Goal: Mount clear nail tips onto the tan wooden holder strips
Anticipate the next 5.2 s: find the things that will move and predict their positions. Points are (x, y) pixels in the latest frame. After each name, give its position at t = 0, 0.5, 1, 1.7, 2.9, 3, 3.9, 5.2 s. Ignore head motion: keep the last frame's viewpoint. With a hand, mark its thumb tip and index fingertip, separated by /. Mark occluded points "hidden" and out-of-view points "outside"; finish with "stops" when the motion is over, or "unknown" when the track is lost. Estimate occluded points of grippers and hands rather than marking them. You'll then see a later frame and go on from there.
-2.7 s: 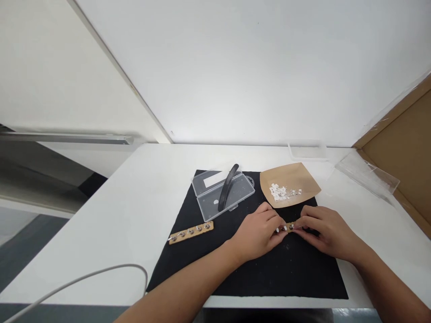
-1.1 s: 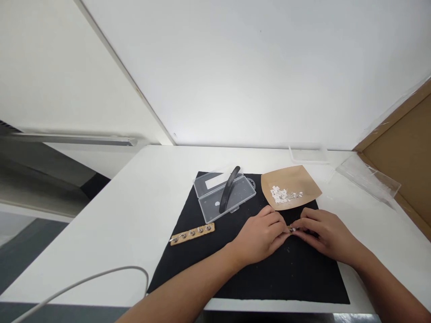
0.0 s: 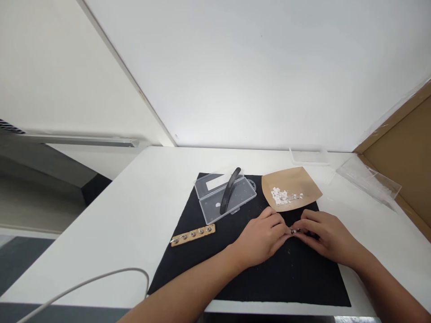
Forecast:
right hand: (298, 233)/(294, 232) (298, 233)/(293, 231) (297, 234)/(293, 231) (298, 233)/(293, 231) (298, 234)/(294, 232) (298, 234)/(294, 232) (297, 234)/(293, 232) (304, 228)/(301, 222)

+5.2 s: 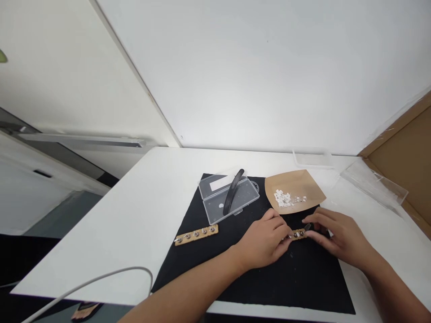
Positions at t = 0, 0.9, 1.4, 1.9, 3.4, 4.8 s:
right hand: (308, 231)/(304, 225) (360, 205)/(355, 202) (354, 203)/(352, 199) (336, 207)/(332, 205) (341, 203)/(338, 207) (342, 201)/(339, 205)

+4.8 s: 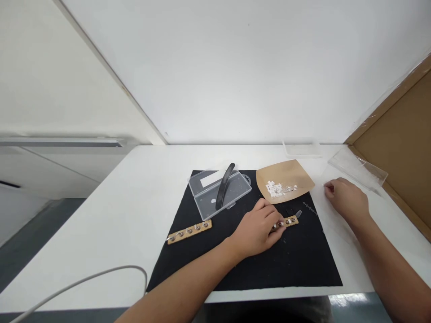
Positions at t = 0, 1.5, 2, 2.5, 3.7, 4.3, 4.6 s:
small white adhesive tab: hidden hidden (329, 185) (325, 182) (297, 215) stops
right hand: (329, 187)/(327, 192) (332, 186)/(326, 182) (332, 189)/(327, 185) (328, 185)/(326, 183) (297, 214)/(300, 219) (294, 215)/(299, 221) (294, 215)/(299, 221)

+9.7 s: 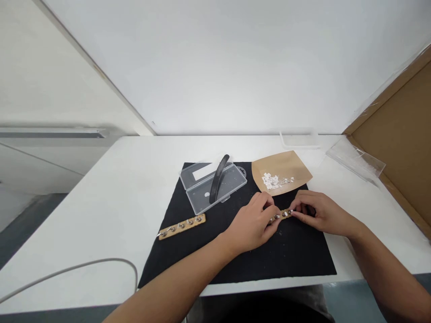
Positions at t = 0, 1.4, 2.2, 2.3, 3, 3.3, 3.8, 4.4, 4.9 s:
small white adhesive tab: hidden hidden hidden hidden hidden hidden (336, 180) (284, 208) (282, 208)
left hand: (279, 219)/(277, 217) (277, 218)/(277, 219) (277, 218)/(278, 218) (276, 219)/(277, 219) (276, 218)/(278, 218) (276, 218)/(278, 218) (280, 220)/(280, 215) (283, 215)/(284, 209) (279, 212)/(282, 210)
right hand: (293, 213)/(291, 214) (333, 181)/(330, 181) (326, 180)/(325, 182) (327, 179)/(326, 183) (330, 180)/(328, 184) (329, 180)/(329, 183) (326, 176)/(328, 179) (284, 207)/(288, 212) (282, 210)/(286, 216)

